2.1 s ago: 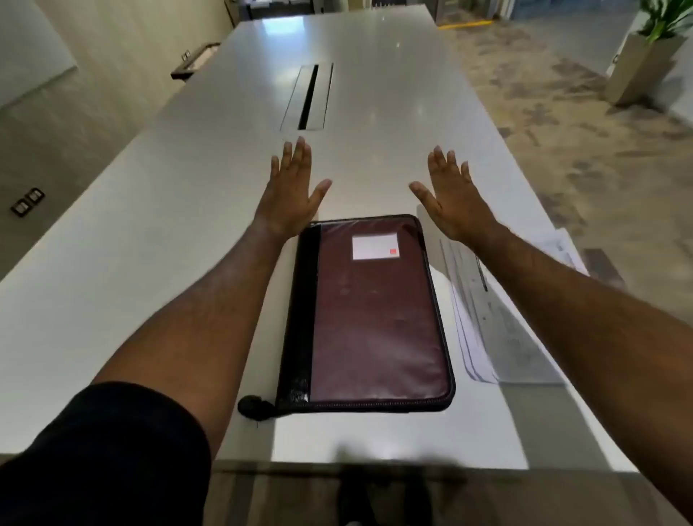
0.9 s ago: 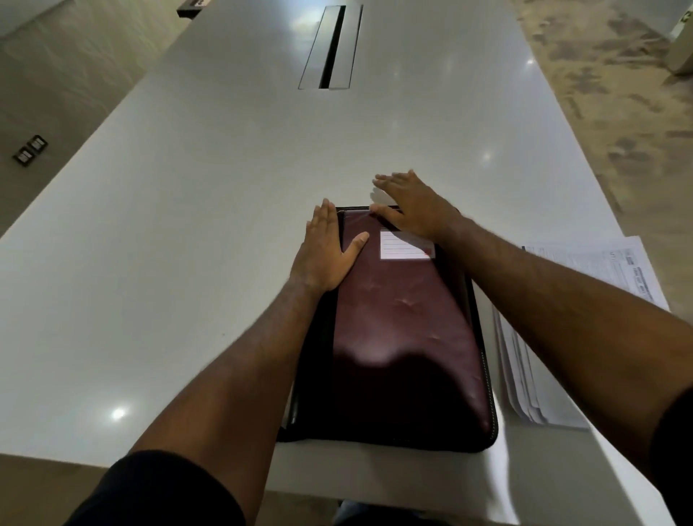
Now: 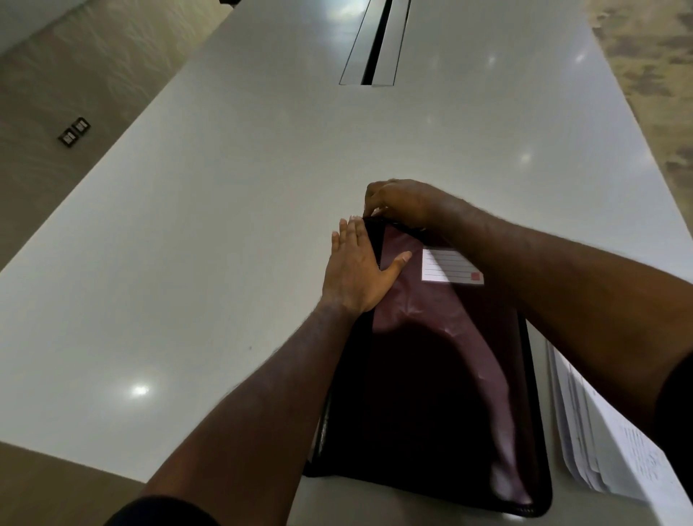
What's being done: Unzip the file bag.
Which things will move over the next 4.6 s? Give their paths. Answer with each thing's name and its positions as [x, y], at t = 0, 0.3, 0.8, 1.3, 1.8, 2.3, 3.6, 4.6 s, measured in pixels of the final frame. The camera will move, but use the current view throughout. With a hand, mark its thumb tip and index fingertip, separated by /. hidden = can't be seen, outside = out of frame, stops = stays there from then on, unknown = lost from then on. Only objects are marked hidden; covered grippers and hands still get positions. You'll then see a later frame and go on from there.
left hand: [407, 251]/[357, 215] [407, 251]/[359, 215] [402, 252]/[355, 217] [403, 253]/[354, 217] [402, 254]/[353, 217] [403, 253]/[353, 216] [510, 230]/[492, 229] [511, 228]/[493, 223]
right hand: [379, 219]/[367, 218] [382, 220]/[374, 218] [394, 217]/[388, 215] [420, 215]/[416, 218] [483, 220]/[478, 224] [512, 227]/[507, 229] [524, 242]/[526, 245] [538, 280]/[539, 281]

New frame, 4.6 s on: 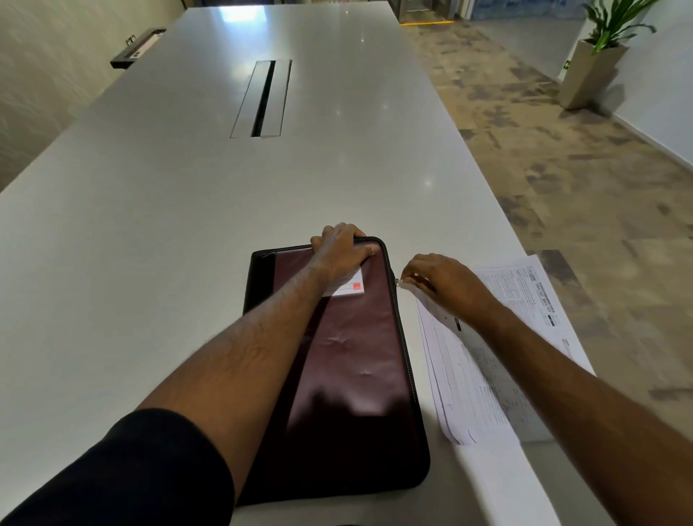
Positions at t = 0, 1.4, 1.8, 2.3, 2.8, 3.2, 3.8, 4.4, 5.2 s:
maroon zippered file bag: [327, 360] [328, 359] [329, 361] [329, 358] [330, 357] [330, 359] [332, 374] [328, 370] [325, 369]
left hand: [376, 242]/[365, 241] [376, 246]/[365, 245] [376, 249]/[366, 247] [377, 250]/[366, 248] [377, 253]/[362, 247] [374, 259]/[363, 243] [416, 467]/[400, 474] [431, 517]/[406, 502] [391, 487]/[377, 501]
right hand: [401, 280]/[403, 281] [420, 361]/[422, 363] [432, 393]/[429, 396] [452, 444]/[442, 443] [447, 482]/[440, 481] [426, 498]/[426, 497] [419, 504]/[419, 500] [428, 507]/[420, 511] [438, 497]/[410, 465]

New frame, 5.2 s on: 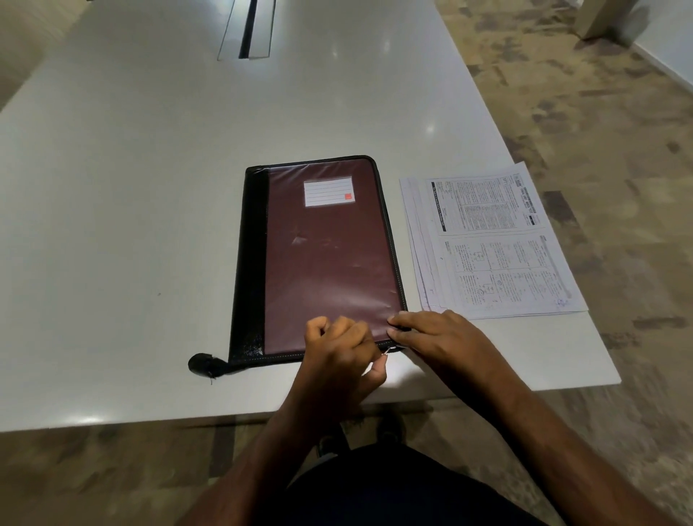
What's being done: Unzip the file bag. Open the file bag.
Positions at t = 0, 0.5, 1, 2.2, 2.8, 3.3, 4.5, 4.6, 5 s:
maroon zippered file bag: [317, 256] [316, 256] [317, 257] [318, 258] [318, 258] [319, 257] [281, 247] [261, 249] [195, 267]
left hand: [376, 349]/[364, 358] [348, 359]/[336, 367] [309, 367]/[300, 377] [258, 380]/[252, 391] [203, 389]/[195, 406] [191, 366]/[189, 380] [231, 222]/[235, 205] [199, 194]/[218, 180] [71, 135]/[122, 142]
right hand: [417, 359]/[393, 333] [415, 354]/[393, 333] [417, 353]/[393, 331] [426, 357]/[400, 326] [426, 358]/[399, 327] [409, 335]/[399, 320] [310, 178]/[299, 176] [258, 166]/[248, 159] [77, 194]/[75, 159]

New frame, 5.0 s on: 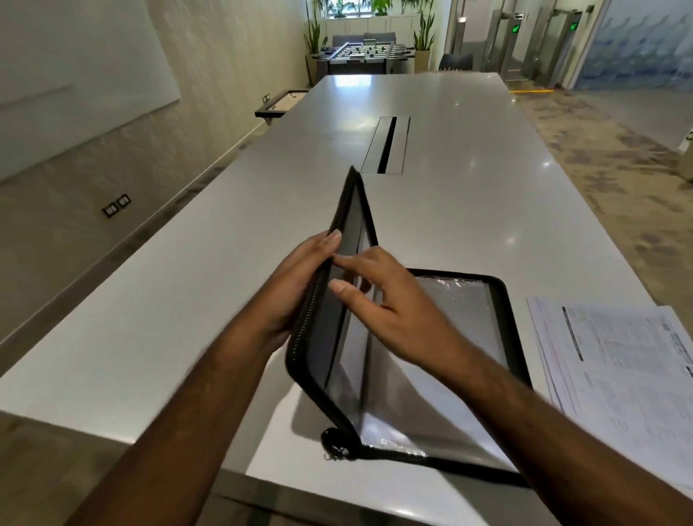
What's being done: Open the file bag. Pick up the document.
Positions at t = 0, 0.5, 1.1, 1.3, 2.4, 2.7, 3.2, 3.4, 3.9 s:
maroon zippered file bag: [379, 349] [365, 351] [370, 356] [369, 345] stops
stack of printed papers: [628, 382] [628, 382] [628, 382] [628, 382] [628, 382] [628, 382] [637, 391] [639, 391] [639, 363]
left hand: [336, 238]/[348, 243] [251, 281]/[264, 266] [261, 323]/[247, 295] [299, 315]/[288, 285] [539, 336]/[519, 301] [585, 356]/[550, 314] [567, 340]/[528, 322] [591, 346]/[578, 336] [626, 333]/[616, 314]
right hand: [337, 281]/[332, 254] [304, 330]/[304, 296] [388, 367]/[399, 324] [424, 367]/[439, 325] [603, 379]/[623, 341] [621, 388]/[647, 349] [628, 387]/[653, 350] [627, 387]/[652, 349] outside

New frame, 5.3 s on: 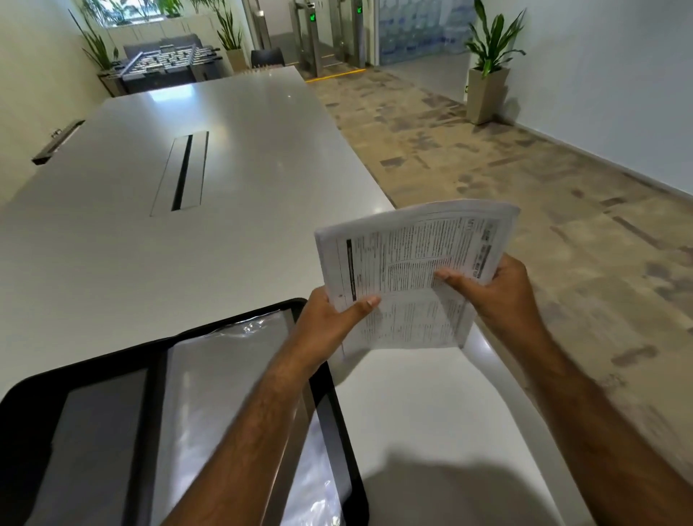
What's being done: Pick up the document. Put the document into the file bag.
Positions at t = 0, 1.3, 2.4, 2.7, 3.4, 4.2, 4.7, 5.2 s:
maroon zippered file bag: [165, 442] [165, 442] [165, 442] [165, 442] [165, 442] [197, 460] [190, 446] [186, 408]
stack of printed papers: [412, 284] [412, 292] [416, 304] [398, 310] [320, 356] [294, 366] [327, 357] [353, 368]
left hand: [380, 291]/[377, 275] [379, 293]/[375, 275] [380, 313]/[380, 300] [356, 316]/[355, 292] [179, 382]/[185, 375] [28, 449]/outside [59, 390]/[7, 373] [121, 312]/[87, 268]
right hand: [438, 271]/[448, 252] [437, 282]/[451, 256] [428, 316]/[438, 294] [424, 315]/[429, 293] [324, 357]/[331, 333] [289, 370]/[301, 345] [321, 358]/[333, 334] [350, 369]/[357, 347]

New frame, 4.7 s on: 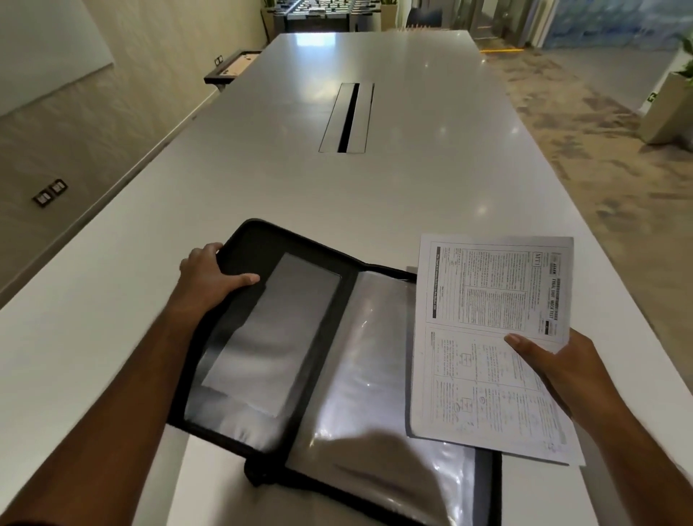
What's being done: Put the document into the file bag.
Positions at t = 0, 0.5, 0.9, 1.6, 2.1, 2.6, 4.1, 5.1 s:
maroon zippered file bag: [327, 367] [334, 334] [346, 323] [377, 322] [382, 345] [382, 345] [390, 349] [389, 348]
stack of printed papers: [493, 342] [520, 363] [532, 378] [547, 379] [578, 387] [596, 413] [580, 431] [534, 402]
left hand: [259, 280]/[222, 251] [319, 232]/[299, 184] [364, 223]/[362, 169] [422, 233]/[439, 182] [468, 339]/[460, 313] [468, 408]/[455, 393] [479, 373]/[468, 379] [478, 371]/[470, 382]
right hand: [513, 342]/[517, 323] [540, 365]/[543, 345] [550, 380]/[552, 359] [566, 378]/[568, 354] [618, 372]/[606, 361] [635, 395]/[627, 382] [539, 343]/[533, 347] [476, 342]/[487, 337]

